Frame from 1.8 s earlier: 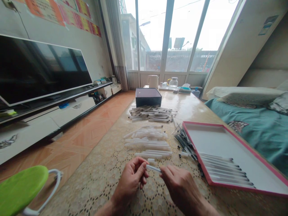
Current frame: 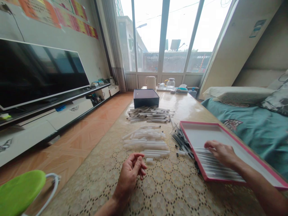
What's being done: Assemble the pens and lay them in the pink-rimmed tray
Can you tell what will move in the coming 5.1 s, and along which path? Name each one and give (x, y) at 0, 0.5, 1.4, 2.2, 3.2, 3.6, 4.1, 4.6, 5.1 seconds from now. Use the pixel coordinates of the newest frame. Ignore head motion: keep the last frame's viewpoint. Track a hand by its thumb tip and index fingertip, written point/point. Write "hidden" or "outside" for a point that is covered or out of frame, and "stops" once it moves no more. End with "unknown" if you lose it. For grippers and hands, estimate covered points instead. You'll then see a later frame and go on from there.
translucent white pen barrel: (148, 156) (148, 156) (146, 157) (142, 156) (149, 164) (140, 154) (138, 156) (140, 156) (142, 157)
thin black ink refill: hidden (179, 142) (171, 140) (167, 156) (155, 167) hidden hidden hidden hidden
small black pen tip: hidden hidden hidden hidden (172, 148) (172, 148) (174, 147) (163, 151) (158, 159)
left hand: (144, 158)/(144, 157) (141, 156)/(140, 156) (142, 172)/(149, 163) (137, 152)/(136, 151) (150, 162)/(150, 162) (133, 155)/(135, 152) (136, 155)/(137, 154) (138, 156)/(139, 155) (140, 156)/(140, 155)
right hand: (209, 148)/(205, 148) (181, 144)/(181, 146) (174, 146)/(174, 149) (168, 159)/(168, 162) (163, 167)/(160, 165) (165, 158)/(164, 163) (178, 147)/(176, 149) (162, 152)/(161, 154) (158, 163)/(158, 162)

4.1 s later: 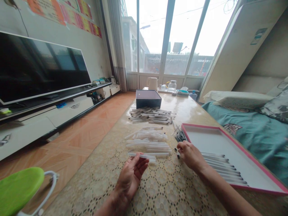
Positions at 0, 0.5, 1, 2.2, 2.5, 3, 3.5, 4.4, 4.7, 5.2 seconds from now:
translucent white pen barrel: (142, 156) (144, 157) (146, 157) (149, 159) (149, 158) (149, 159) (150, 159) (152, 162) (166, 152) (167, 157)
small black pen tip: (176, 149) (167, 152) (162, 160) (164, 162) (164, 162) (165, 164) (165, 163) hidden hidden hidden
left hand: (140, 155)/(141, 155) (142, 156)/(143, 155) (144, 156)/(144, 155) (148, 157)/(147, 157) (147, 158)/(148, 158) (148, 158)/(149, 158) (149, 158)/(148, 157) (154, 162)/(155, 161) (154, 164)/(156, 156) (150, 159)/(151, 158)
right hand: (181, 149)/(178, 151) (167, 153)/(165, 155) (162, 164)/(162, 163) (165, 163)/(165, 172) (163, 163)/(162, 167) (165, 163)/(165, 174) (165, 163)/(164, 171) (162, 168)/(160, 169) (170, 160)/(168, 164) (172, 163)/(171, 167)

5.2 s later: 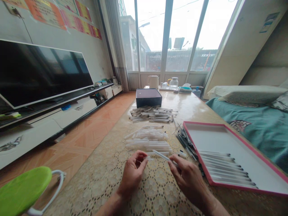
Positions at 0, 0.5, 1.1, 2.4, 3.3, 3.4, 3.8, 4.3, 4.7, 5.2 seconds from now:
translucent white pen barrel: (165, 157) (159, 161) (158, 168) (212, 149) (215, 151) stops
translucent white pen barrel: hidden hidden hidden (157, 154) (154, 150) (149, 154) (145, 157) stops
small translucent pen cap: (148, 157) (147, 158) (150, 164) hidden hidden hidden hidden hidden hidden hidden
left hand: (148, 159)/(149, 158) (148, 157)/(149, 157) (151, 162)/(150, 164) (150, 157)/(151, 156) (154, 161)/(154, 158) (153, 160)/(153, 155) (147, 155)/(149, 157) (148, 155)/(150, 159) (148, 156)/(151, 159) (147, 155)/(149, 158)
right hand: (171, 164)/(170, 168) (167, 167)/(167, 171) (164, 172)/(165, 179) (215, 148)/(210, 148) (167, 157)/(166, 159) (163, 160)/(163, 163) (175, 132)/(174, 132) (176, 139)/(176, 139) (177, 136)/(179, 137) (177, 136)/(180, 136)

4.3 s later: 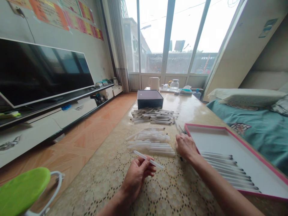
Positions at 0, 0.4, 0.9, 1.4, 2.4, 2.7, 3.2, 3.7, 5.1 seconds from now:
translucent white pen barrel: (149, 160) (148, 160) (148, 159) (147, 160) (139, 153) (148, 158) (143, 154) (144, 156) (148, 159)
thin black ink refill: hidden hidden hidden (180, 145) (163, 159) (156, 160) hidden hidden hidden
small black pen tip: hidden hidden hidden hidden hidden hidden (182, 153) (182, 153) (165, 164)
left hand: (151, 157)/(153, 161) (151, 158)/(153, 161) (150, 157)/(151, 160) (151, 158)/(152, 161) (139, 152)/(140, 152) (147, 157)/(148, 156) (142, 155)/(143, 153) (145, 156)/(146, 155) (152, 159)/(151, 159)
right hand: (178, 141)/(178, 141) (179, 139)/(181, 139) (179, 138)/(182, 139) (176, 133)/(179, 133) (172, 165)/(172, 168) (168, 165)/(165, 164) (187, 159)/(185, 158) (185, 155)/(180, 156) (164, 164)/(164, 172)

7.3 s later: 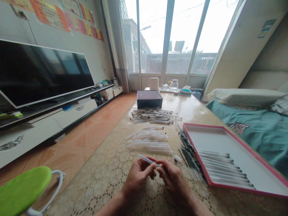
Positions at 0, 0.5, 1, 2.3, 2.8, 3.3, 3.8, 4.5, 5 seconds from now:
translucent white pen barrel: (150, 161) (161, 154) (162, 154) (157, 169) (158, 169) (191, 154) (210, 145) (207, 146) (207, 146)
translucent white pen barrel: hidden hidden hidden hidden hidden hidden (158, 148) (157, 144) (145, 159)
small translucent pen cap: hidden (136, 135) (136, 134) (147, 165) (148, 163) hidden hidden hidden hidden
left hand: (156, 165)/(156, 161) (137, 139)/(139, 138) (138, 135)/(137, 136) (148, 163)/(147, 165) (149, 163)/(148, 161) (149, 160)/(149, 159) (149, 160)/(148, 160) (149, 162)/(150, 163) (148, 159)/(151, 159)
right hand: (158, 169)/(156, 167) (164, 163)/(163, 167) (167, 164)/(165, 166) (162, 174)/(165, 182) (162, 171)/(165, 182) unknown

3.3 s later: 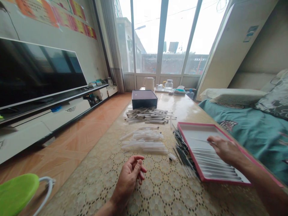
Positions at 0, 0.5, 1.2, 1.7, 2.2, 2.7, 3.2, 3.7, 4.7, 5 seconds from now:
translucent white pen barrel: (185, 152) (203, 143) (200, 144) stops
translucent white pen barrel: hidden (154, 148) (152, 144) (140, 160) (141, 161) (132, 156) (135, 156) (137, 157) (140, 159) (140, 159)
thin black ink refill: hidden hidden hidden hidden (177, 138) (159, 157) (152, 160) hidden hidden hidden
small black pen tip: (171, 159) (171, 159) (171, 159) (171, 159) (171, 159) (171, 159) (171, 159) (171, 159) (158, 158) (158, 159)
left hand: (144, 160)/(144, 159) (144, 161)/(144, 161) (145, 162)/(145, 163) (143, 160)/(146, 159) (141, 158)/(143, 160) (132, 155)/(133, 154) (135, 156)/(136, 155) (136, 159)/(137, 156) (140, 160)/(142, 157) (141, 161)/(142, 158)

